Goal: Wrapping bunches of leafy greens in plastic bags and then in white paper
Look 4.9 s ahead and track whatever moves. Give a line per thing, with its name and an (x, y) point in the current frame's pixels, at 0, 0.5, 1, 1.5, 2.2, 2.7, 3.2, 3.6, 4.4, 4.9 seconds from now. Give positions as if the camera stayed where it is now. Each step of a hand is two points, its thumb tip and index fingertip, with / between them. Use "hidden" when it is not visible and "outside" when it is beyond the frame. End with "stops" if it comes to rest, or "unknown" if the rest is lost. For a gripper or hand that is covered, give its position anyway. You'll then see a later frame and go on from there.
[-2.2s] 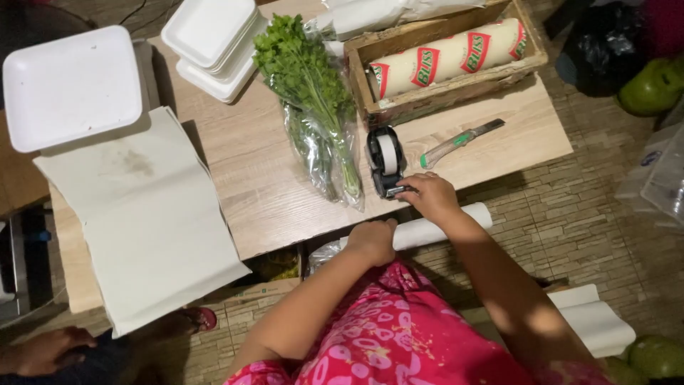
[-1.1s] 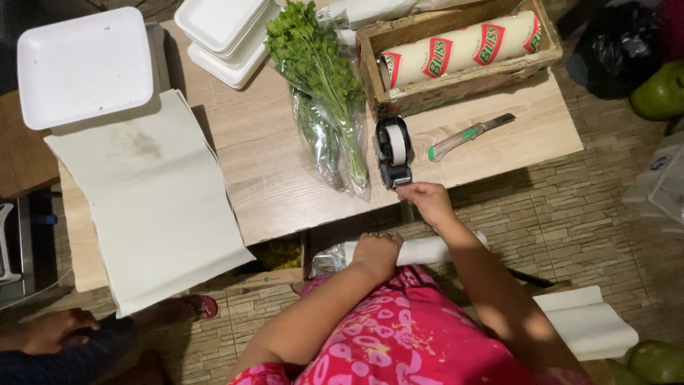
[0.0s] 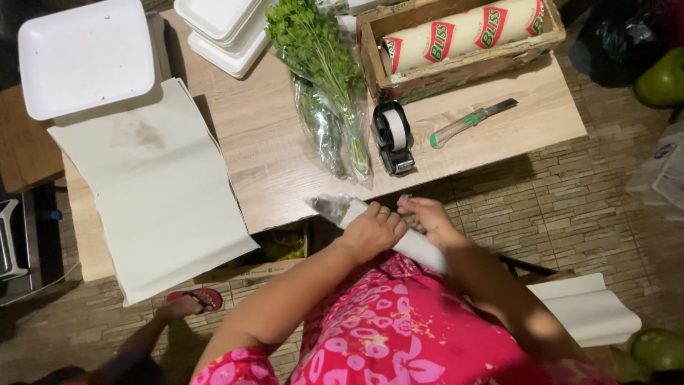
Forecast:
white paper-wrapped roll of greens: (390, 235) (403, 239) (399, 231) (409, 241) (520, 182) (521, 129) (526, 128) (512, 134) stops
celery bunch in a clear plastic bag: (326, 80) (326, 80) (326, 80) (326, 80) (326, 80) (326, 80) (326, 80) (326, 80) (305, 82) (277, 128)
left hand: (394, 228)/(401, 223) (415, 244)/(412, 234) (411, 230)/(415, 232) (414, 226)/(417, 224) (350, 231)/(352, 196) (317, 252)/(310, 224) (311, 254)/(299, 224) (289, 257)/(276, 229) (267, 200)/(245, 165) (272, 183)/(274, 167)
right hand: (401, 199)/(401, 203) (395, 205)/(390, 207) (397, 205)/(391, 208) (423, 258)/(389, 247) (502, 171)/(520, 175) (501, 137)/(537, 124) (506, 136)/(556, 132) (370, 159)/(386, 129) (332, 164)/(348, 144) (312, 233)/(343, 187)

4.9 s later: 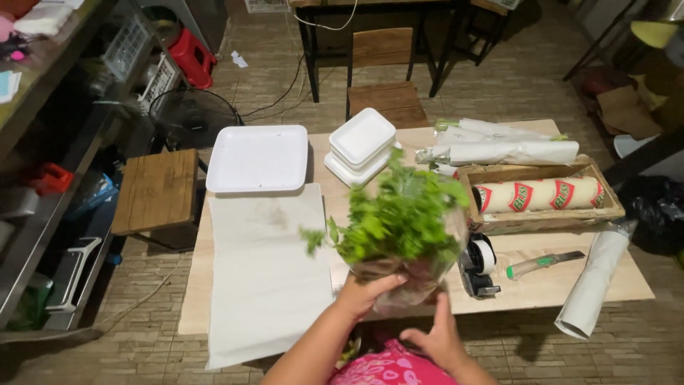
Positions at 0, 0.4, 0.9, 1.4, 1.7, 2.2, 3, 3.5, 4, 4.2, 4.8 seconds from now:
celery bunch in a clear plastic bag: (401, 235) (434, 277) (415, 298) (412, 314) (403, 318) (409, 330) (340, 342) (349, 340) (412, 346) (403, 333) (383, 329)
left hand: (403, 278)/(403, 266) (409, 306)/(405, 251) (406, 309)/(401, 275) (415, 339)/(417, 293) (417, 337)/(410, 281) (428, 374)/(444, 356) outside outside outside outside outside
right hand: (401, 331)/(429, 294) (433, 354)/(445, 319) (426, 322)/(438, 292) (403, 326)/(403, 282) (442, 318)/(430, 301) (441, 326)/(431, 320) outside outside outside outside/(451, 360) outside/(399, 371)

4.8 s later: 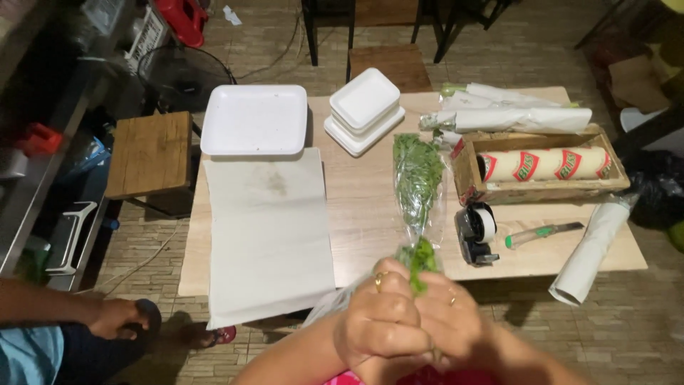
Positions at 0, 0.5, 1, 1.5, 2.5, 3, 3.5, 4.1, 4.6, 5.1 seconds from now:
celery bunch in a clear plastic bag: (395, 283) (403, 292) (395, 290) (401, 271) (392, 233) (372, 220) (366, 225) stops
left hand: (428, 350)/(430, 346) (392, 305)/(394, 293) (374, 277)/(394, 273) (342, 248)/(360, 248) (338, 175)/(348, 176) (335, 241)/(340, 245) (329, 267)/(336, 272) (385, 302)/(390, 277) (393, 295)/(391, 261) (396, 297)/(392, 262)
right hand: (419, 342)/(406, 327) (397, 330)/(410, 321) (391, 339)/(401, 297) (427, 316)/(444, 259) (448, 202)/(463, 214) (413, 261)/(414, 258) (403, 266)/(398, 265) (399, 266)/(394, 266) (408, 270)/(405, 265) (488, 246)/(494, 245)

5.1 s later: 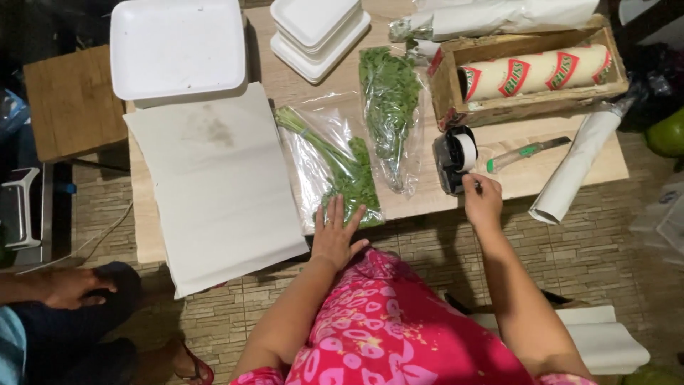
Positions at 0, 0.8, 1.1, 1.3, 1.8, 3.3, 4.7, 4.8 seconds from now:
right hand: (466, 176)/(473, 175) (474, 190)/(475, 193) (473, 189)/(474, 188) (475, 195)/(476, 196) (351, 218)/(336, 180) (477, 175)/(472, 187) (469, 189)/(469, 189) (469, 195)/(468, 194)

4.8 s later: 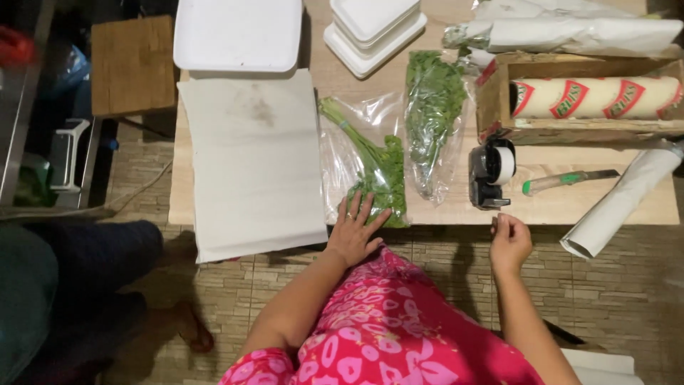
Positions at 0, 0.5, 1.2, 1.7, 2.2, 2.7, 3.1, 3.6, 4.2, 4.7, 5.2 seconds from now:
celery bunch in a clear plastic bag: (363, 163) (363, 163) (363, 163) (371, 173) (353, 162) (312, 183) (288, 192) (292, 193) (275, 192) (290, 176) (293, 168)
sheet of white wrapping paper: (254, 165) (254, 165) (254, 165) (254, 165) (254, 165) (254, 165) (254, 165) (254, 165) (254, 159) (273, 152) (279, 151)
left hand: (382, 243)/(390, 211) (365, 249)/(361, 216) (366, 253)/(362, 216) (368, 233)/(347, 198) (391, 222)/(371, 190) (288, 232)/(297, 191) (262, 236)/(270, 203) (276, 259)/(278, 250) (264, 231)/(264, 232) (273, 197)/(280, 194) (279, 180)/(287, 180)
right hand: (502, 217)/(501, 216) (364, 211)/(367, 168) (353, 200)/(356, 167) (387, 209)/(405, 199) (361, 245)/(379, 216) (331, 232)/(313, 218) (312, 224)/(279, 204) (322, 215)/(291, 192) (310, 221)/(288, 192) (297, 216)/(298, 194) (300, 190)/(300, 183)

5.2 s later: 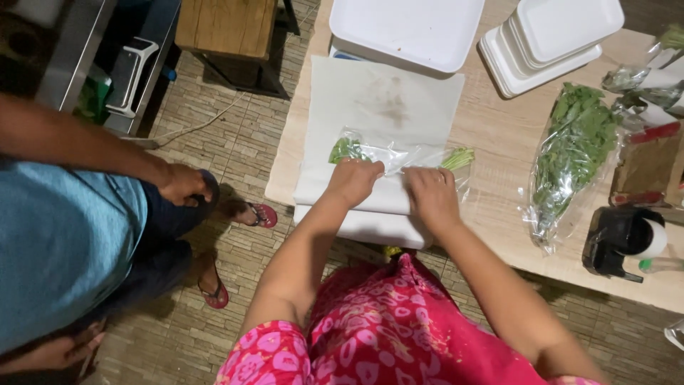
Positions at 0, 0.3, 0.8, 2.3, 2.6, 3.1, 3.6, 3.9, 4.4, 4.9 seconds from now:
celery bunch in a clear plastic bag: (395, 163) (393, 163) (395, 158) (396, 146) (395, 144) (399, 178) (404, 181) (403, 184) (410, 172) (417, 147)
sheet of white wrapping paper: (379, 139) (376, 140) (376, 139) (376, 131) (377, 132) (377, 161) (383, 164) (382, 167) (386, 157) (386, 142)
stack of white paper sheets: (376, 155) (376, 155) (376, 155) (376, 155) (376, 155) (374, 177) (378, 183) stops
left hand: (379, 171)/(384, 173) (376, 171)/(380, 172) (360, 206)/(367, 175) (367, 172)/(360, 144) (365, 163)/(361, 134) (363, 180)/(363, 166) (374, 194)/(370, 165) (377, 195)/(379, 163) (378, 182)/(378, 154) (385, 154)/(377, 127)
right hand: (401, 190)/(403, 182) (385, 213)/(382, 183) (387, 207)/(386, 176) (374, 167)/(380, 152) (377, 156)/(383, 142) (404, 195)/(394, 168) (390, 182)/(401, 170) (390, 182)/(398, 165) (383, 173)/(388, 157) (383, 170)/(392, 142)

